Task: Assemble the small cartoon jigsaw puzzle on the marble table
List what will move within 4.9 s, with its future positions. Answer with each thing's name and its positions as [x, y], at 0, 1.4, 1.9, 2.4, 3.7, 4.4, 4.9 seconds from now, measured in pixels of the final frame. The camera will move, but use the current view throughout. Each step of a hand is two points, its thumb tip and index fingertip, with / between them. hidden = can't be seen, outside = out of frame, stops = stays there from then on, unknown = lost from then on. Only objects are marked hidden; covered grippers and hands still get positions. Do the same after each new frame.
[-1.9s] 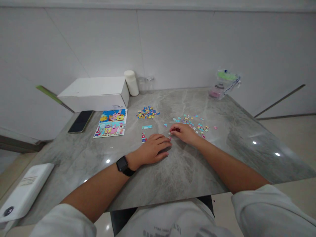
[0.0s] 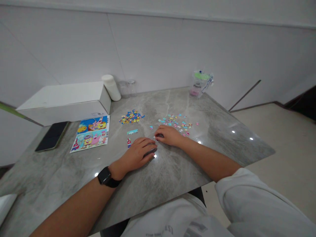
light blue puzzle piece: hidden hidden [183, 121] [186, 121] [146, 127] [146, 127] [150, 127]
right hand: [156, 139]/[155, 138] [189, 116]/[189, 116] [186, 123]/[183, 122] [187, 122]/[186, 122] [149, 127]/[147, 128] [147, 128]/[147, 128] [153, 117]/[151, 117]

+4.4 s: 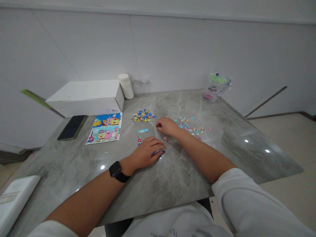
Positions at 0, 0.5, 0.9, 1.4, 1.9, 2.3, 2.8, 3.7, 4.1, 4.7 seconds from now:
light blue puzzle piece: hidden hidden hidden [182, 115] [180, 117] [174, 110] [166, 112] [157, 123] stops
right hand: [157, 128]/[157, 128] [164, 118]/[162, 118] [183, 114]/[182, 113] [184, 117]/[181, 115] [182, 119]/[181, 118] [174, 115]/[173, 112] [165, 116]/[166, 115] [157, 126]/[157, 127] [154, 127]/[153, 127] [157, 125]/[156, 124]

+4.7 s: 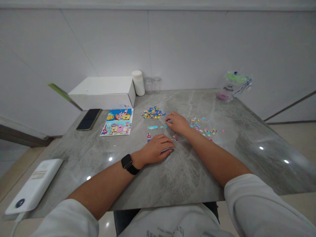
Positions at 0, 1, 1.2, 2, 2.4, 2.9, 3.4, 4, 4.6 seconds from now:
right hand: [167, 123]/[165, 122] [176, 111]/[173, 111] [187, 101]/[185, 100] [209, 120]/[206, 119] [208, 125]/[200, 124] [211, 126]/[202, 126] [214, 127]/[204, 128] [206, 130]/[206, 129] [208, 129]/[205, 129]

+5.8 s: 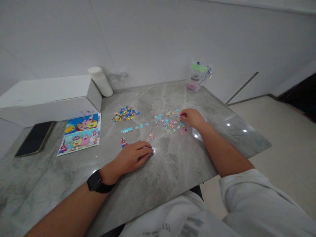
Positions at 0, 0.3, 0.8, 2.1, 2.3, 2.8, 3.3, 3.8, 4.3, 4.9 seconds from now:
light blue puzzle piece: hidden hidden [183, 115] [176, 111] [165, 106] [135, 113] [135, 118] [138, 121] [142, 123] [142, 125]
left hand: [149, 154]/[154, 153] [150, 154]/[154, 153] [150, 154]/[154, 154] [149, 156]/[154, 153] [146, 153]/[153, 151] [130, 111]/[130, 109] [135, 119]/[135, 123] [135, 121]/[135, 125] [140, 131]/[144, 128] [141, 132]/[144, 131]
right hand: [181, 117]/[180, 117] [183, 116]/[182, 115] [184, 114]/[184, 117] [178, 112]/[177, 112] [166, 107]/[166, 107] [136, 115]/[138, 114] [133, 119]/[138, 118] [137, 122]/[139, 120] [146, 123]/[144, 123] [145, 124]/[144, 124]

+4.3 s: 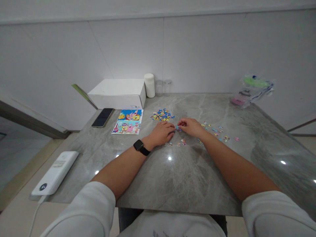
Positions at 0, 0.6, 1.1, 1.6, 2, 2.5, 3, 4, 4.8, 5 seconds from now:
left hand: [174, 134]/[177, 132] [174, 135]/[177, 135] [175, 136]/[178, 133] [178, 138]/[178, 133] [179, 138]/[178, 133] [179, 139]/[178, 133] [169, 130]/[175, 124] [170, 131]/[169, 129] stops

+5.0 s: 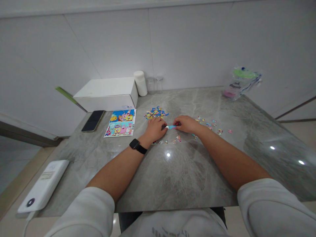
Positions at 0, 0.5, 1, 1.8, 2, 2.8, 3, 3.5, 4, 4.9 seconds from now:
light blue puzzle piece: [166, 127] [164, 127] [165, 127] [163, 127] [162, 127] [160, 127] [159, 127] [160, 127] [162, 128] hidden
left hand: [167, 128]/[166, 127] [164, 128]/[163, 127] [163, 127]/[163, 125] [152, 122]/[152, 122] [155, 125]/[155, 125] [157, 127]/[157, 127] [157, 127]/[157, 127] [157, 127]/[157, 127] [154, 120]/[154, 121] [161, 128]/[164, 127]
right hand: [176, 128]/[174, 127] [176, 128]/[174, 127] [176, 127]/[174, 126] [167, 128]/[165, 126] [165, 129]/[163, 128] [163, 129]/[162, 128] [163, 128]/[162, 128] [163, 129]/[161, 129] [170, 121]/[167, 120] [210, 117]/[206, 116]

